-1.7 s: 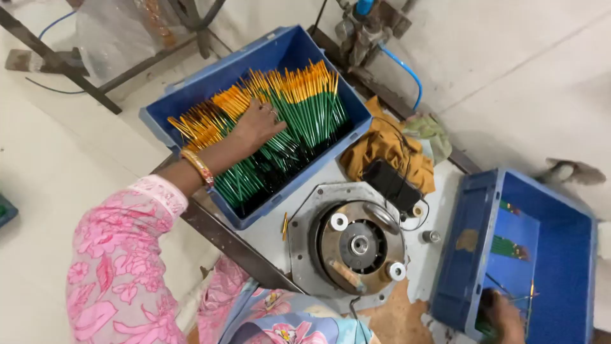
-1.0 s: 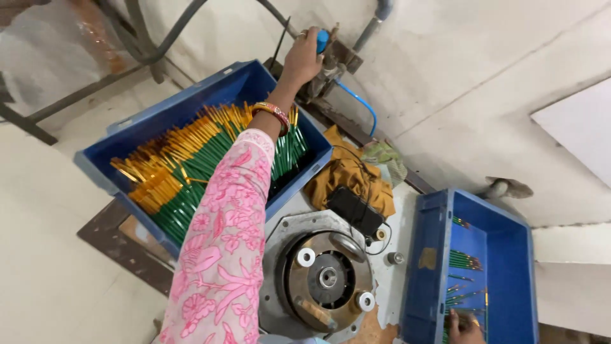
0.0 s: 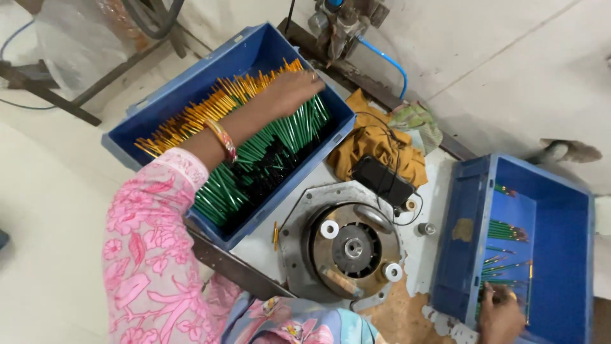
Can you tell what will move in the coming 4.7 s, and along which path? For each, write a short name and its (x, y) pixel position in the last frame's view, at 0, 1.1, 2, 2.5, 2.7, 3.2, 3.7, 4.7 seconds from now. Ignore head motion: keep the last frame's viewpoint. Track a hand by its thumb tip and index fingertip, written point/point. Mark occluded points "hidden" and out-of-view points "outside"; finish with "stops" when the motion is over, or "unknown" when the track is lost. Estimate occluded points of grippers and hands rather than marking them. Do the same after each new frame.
large bundle of green paintbrushes: (298, 107) (247, 112) (363, 336) (337, 334) (327, 333) (304, 332) (290, 306) (293, 309)
small bunch of green paintbrushes: hidden hidden hidden hidden hidden hidden (388, 288) (406, 281)
left hand: (305, 91)/(321, 81) (268, 116)/(273, 109) (338, 311)/(349, 284) outside outside (293, 310)/(289, 280) (301, 290)/(303, 271) (309, 308)/(301, 267)
right hand: (486, 283)/(490, 291) (484, 282)/(487, 287) (360, 264)/(388, 245) unknown

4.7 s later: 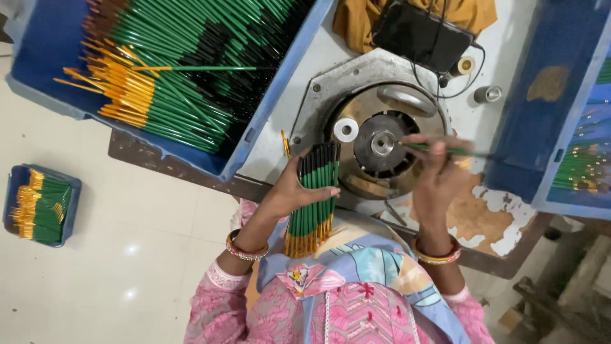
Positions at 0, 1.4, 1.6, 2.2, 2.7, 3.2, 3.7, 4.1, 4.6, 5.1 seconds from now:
large bundle of green paintbrushes: (313, 201) (305, 199) (308, 203) (303, 193) (301, 200) (306, 204) (308, 197) (293, 199) (300, 199) (301, 194)
small bunch of green paintbrushes: (444, 150) (404, 154) (404, 157) (471, 197) (402, 154) (427, 145) (424, 179) (402, 157) (403, 168) (483, 168)
left hand: (333, 195)/(320, 155) (327, 188)/(325, 172) (331, 195)/(328, 169) (315, 175)/(311, 151) (313, 183)/(309, 163) (323, 188)/(322, 171) (331, 188)/(325, 162) (301, 168)/(304, 160) (315, 184)/(312, 171) (320, 184)/(314, 172)
right hand: (437, 143)/(429, 139) (398, 154)/(394, 142) (401, 157)/(397, 151) (467, 182)/(462, 173) (391, 157)/(390, 146) (410, 147)/(403, 142) (407, 179)/(416, 177) (405, 165)/(409, 149) (401, 166)/(395, 152) (458, 160)/(452, 169)

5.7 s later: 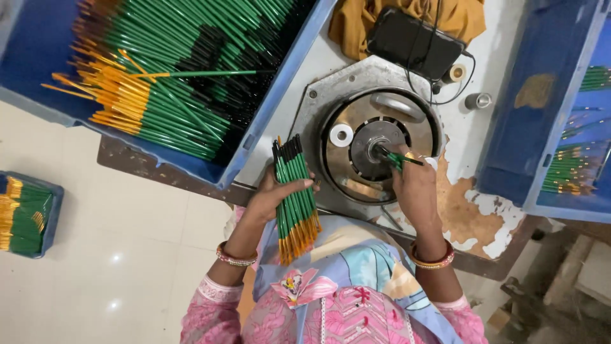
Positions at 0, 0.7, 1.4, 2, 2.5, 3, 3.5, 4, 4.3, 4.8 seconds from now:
large bundle of green paintbrushes: (295, 199) (309, 200) (295, 198) (308, 203) (300, 201) (297, 200) (301, 202) (295, 203) (299, 203) (320, 211)
small bunch of green paintbrushes: (393, 159) (368, 189) (401, 161) (363, 193) (404, 161) (400, 177) (422, 183) (396, 159) (395, 168) (399, 169)
left hand: (306, 181)/(304, 162) (334, 200)/(326, 170) (308, 182)/(305, 169) (331, 196)/(319, 168) (307, 175)/(311, 171) (312, 188)/(307, 174) (328, 195)/(317, 171) (313, 195)/(308, 174) (316, 196)/(312, 170) (341, 203)/(338, 177)
right hand: (394, 165)/(396, 146) (361, 196)/(361, 173) (396, 167)/(399, 153) (354, 189)/(362, 175) (406, 171)/(409, 156) (395, 175)/(399, 159) (398, 179)/(406, 175) (395, 173)/(401, 154) (395, 181)/(398, 165) (383, 166)/(375, 173)

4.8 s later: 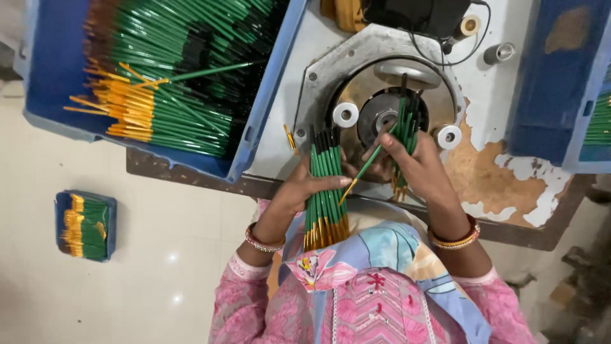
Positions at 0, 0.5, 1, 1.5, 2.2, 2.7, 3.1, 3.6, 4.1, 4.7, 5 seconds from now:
large bundle of green paintbrushes: (326, 191) (329, 192) (330, 190) (316, 187) (326, 188) (311, 184) (314, 185) (324, 182) (311, 177) (311, 183) (312, 184)
small bunch of green paintbrushes: (404, 137) (398, 152) (395, 151) outside (602, 111) stops
small bunch of green paintbrushes: hidden hidden hidden hidden hidden (430, 147) (404, 132) (404, 167) (487, 134) (397, 130) (403, 126)
left hand: (346, 181)/(342, 154) (353, 186)/(350, 156) (354, 187)/(353, 153) (321, 166)/(328, 154) (346, 182)/(339, 161) (312, 156)/(319, 149) (325, 169)/(324, 158) (344, 175)/(338, 154) (324, 162)/(321, 148) (322, 166)/(319, 153) (329, 171)/(323, 158)
right hand: (386, 136)/(380, 145) (390, 136)/(379, 125) (379, 145)/(374, 131) outside (355, 173)/(361, 157) (441, 150)/(438, 148) (389, 129)/(387, 123) (394, 147)/(391, 146) (474, 117)/(467, 127) (388, 136)/(383, 126) (393, 127)/(393, 120)

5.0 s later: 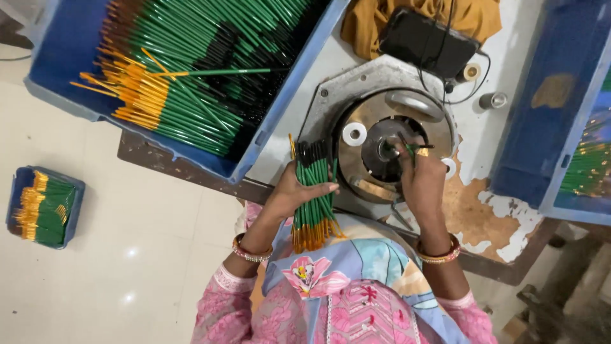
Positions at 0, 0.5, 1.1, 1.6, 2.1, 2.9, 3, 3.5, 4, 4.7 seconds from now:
large bundle of green paintbrushes: (312, 196) (305, 185) (310, 197) (317, 199) (313, 186) (312, 197) (312, 198) (320, 196) (306, 189) (332, 176)
small bunch of green paintbrushes: (411, 151) (491, 164) (407, 158) (416, 163) (471, 191) (405, 160) (406, 155) (394, 191) (394, 150) (364, 177)
left hand: (331, 185)/(326, 171) (324, 173)/(319, 164) (321, 183)/(319, 168) (340, 188)/(329, 153) (336, 178)/(330, 162) (330, 189)/(327, 176) (330, 187)/(327, 174) (343, 197)/(337, 176) (319, 172)/(315, 161) (343, 189)/(343, 158)
right hand: (401, 151)/(402, 144) (481, 151)/(472, 153) (399, 160)/(400, 149) (411, 155)/(407, 145) (451, 185)/(448, 181) (408, 168)/(400, 145) (405, 166)/(409, 143) (383, 208)/(377, 190) (396, 160)/(400, 142) (347, 189)/(356, 172)

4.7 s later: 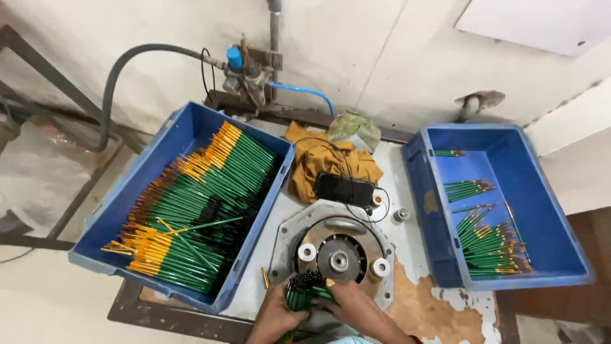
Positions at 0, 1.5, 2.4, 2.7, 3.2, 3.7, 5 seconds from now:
large bundle of green paintbrushes: (301, 298) (291, 299) (285, 302) (285, 303) (291, 307) (282, 307) (283, 305)
small bunch of green paintbrushes: (325, 291) (361, 249) (341, 259) (342, 254) (339, 285) (336, 261) (377, 276)
left hand: (312, 308)/(307, 281) (309, 295)/(296, 272) (292, 287)/(287, 278) (295, 288)/(289, 277) (310, 302)/(301, 278) (294, 294)/(289, 283) (296, 286)/(289, 277)
right hand: (313, 305)/(318, 288) (355, 248)/(362, 258) (346, 268)/(349, 265) (347, 267)/(348, 253) (325, 298)/(332, 287) (347, 269)/(345, 251) (352, 285)/(349, 274)

